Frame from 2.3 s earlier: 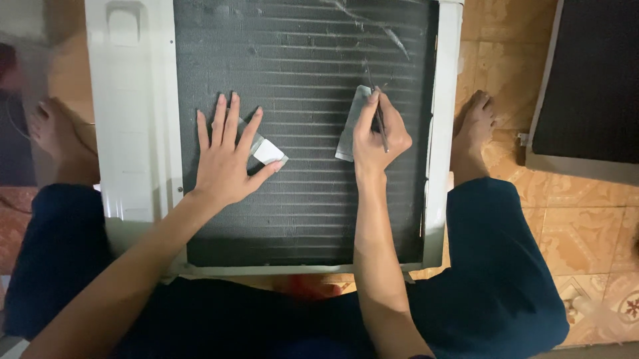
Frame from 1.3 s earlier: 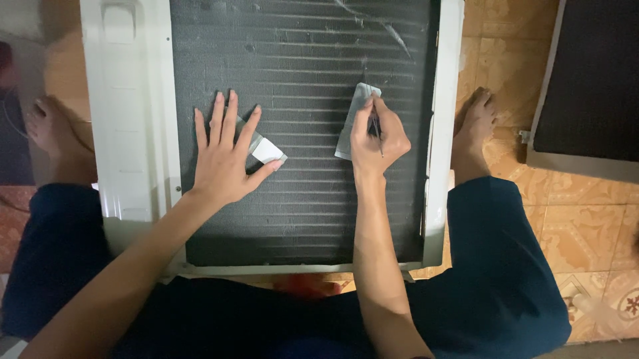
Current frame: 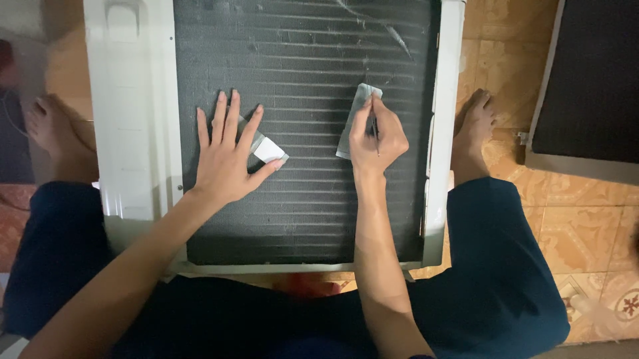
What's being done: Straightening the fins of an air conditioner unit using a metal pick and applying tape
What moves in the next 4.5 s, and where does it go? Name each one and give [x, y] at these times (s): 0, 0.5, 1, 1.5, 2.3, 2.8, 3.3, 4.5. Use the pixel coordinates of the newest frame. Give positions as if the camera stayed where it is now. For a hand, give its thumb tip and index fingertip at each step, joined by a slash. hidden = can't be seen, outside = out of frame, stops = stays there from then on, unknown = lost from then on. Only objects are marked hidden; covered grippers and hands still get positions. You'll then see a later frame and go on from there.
right hand: [372, 100]/[374, 94] [372, 98]/[372, 89] [373, 102]/[375, 96] [373, 100]/[375, 95] [372, 92]/[376, 84] [371, 92]/[375, 83] [370, 90]/[373, 78] [369, 96]/[373, 89]

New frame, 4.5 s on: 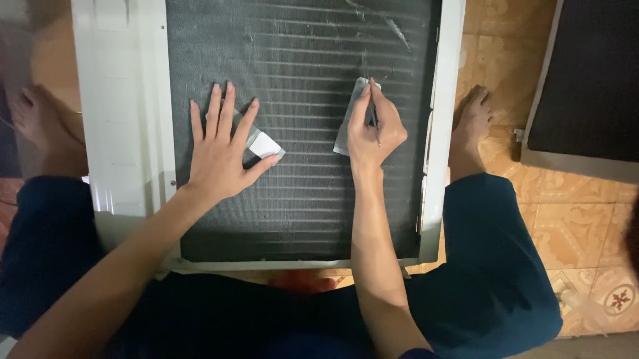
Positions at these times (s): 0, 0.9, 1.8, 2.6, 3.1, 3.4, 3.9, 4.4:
thin metal pick: [374, 113] [372, 113] [379, 106] [422, 113] [399, 118] [394, 116] [393, 114] [382, 116]
left hand: [279, 156]/[256, 101] [277, 157]/[254, 101] [278, 156]/[256, 102] [276, 153]/[248, 98] [271, 149]/[243, 96] stops
right hand: [368, 91]/[372, 83] [368, 90]/[372, 84] [370, 80]/[378, 71] [421, 88]/[428, 85] [391, 98]/[400, 94] [388, 98]/[396, 91] [390, 96]/[392, 88] [386, 96]/[380, 96]

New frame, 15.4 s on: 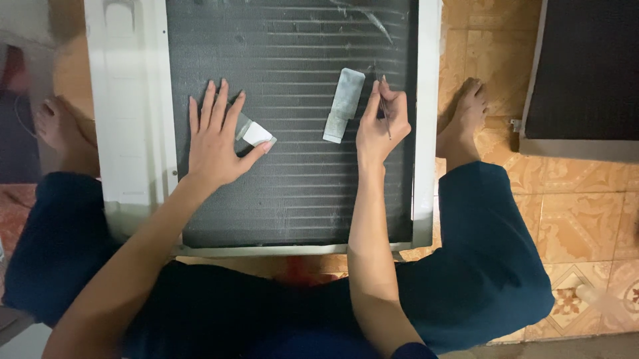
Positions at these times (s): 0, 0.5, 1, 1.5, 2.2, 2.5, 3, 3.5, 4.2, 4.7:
thin metal pick: [384, 108] [385, 106] [385, 104] [384, 110] [386, 119] [347, 121] hidden hidden [438, 125] [430, 103]
notched grey metal strip: [343, 105] [343, 105] [343, 105] [343, 105] [343, 105] [343, 105] [324, 121] [323, 182] stops
metal strip with bright white end: [246, 127] [246, 127] [246, 127] [246, 127] [246, 127] [246, 127] [210, 113] [230, 197] [244, 159] [244, 159]
left hand: [272, 143]/[243, 94] [271, 144]/[244, 95] [271, 143]/[243, 95] [271, 142]/[244, 93] [261, 150]/[225, 85] [244, 154]/[210, 92] [211, 150]/[189, 66] [235, 233]/[244, 165] [270, 206]/[272, 152] [310, 235]/[318, 179]
right hand: [379, 86]/[375, 92] [378, 85]/[375, 91] [379, 82]/[375, 91] [378, 87]/[375, 97] [391, 93]/[380, 84] [340, 99]/[351, 86] [298, 110]/[316, 94] [297, 163]/[305, 146] [432, 114]/[437, 95] [419, 92]/[428, 71]

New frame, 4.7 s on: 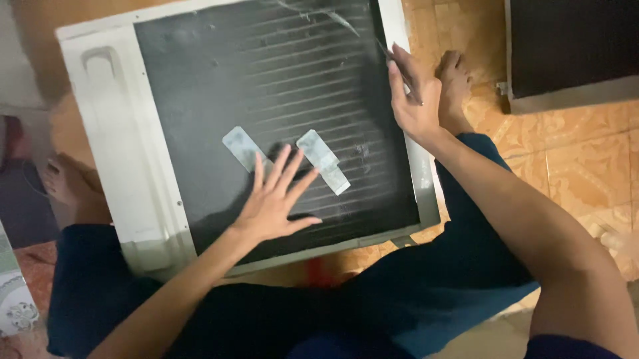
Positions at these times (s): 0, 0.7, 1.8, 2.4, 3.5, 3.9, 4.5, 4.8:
thin metal pick: [403, 77] [389, 84] [400, 78] [388, 48] [302, 64] [299, 62] [296, 68] [296, 67]
left hand: [321, 221]/[319, 167] [321, 221]/[317, 169] [321, 221]/[316, 170] [319, 221]/[313, 170] [276, 163]/[248, 113] [277, 160]/[251, 113] stops
right hand: [391, 69]/[396, 50] [378, 75]/[378, 61] [386, 60]/[379, 62] [378, 47]/[384, 34] [305, 91]/[302, 69] [304, 94]/[300, 65] [301, 98]/[298, 74] [301, 98]/[297, 75]

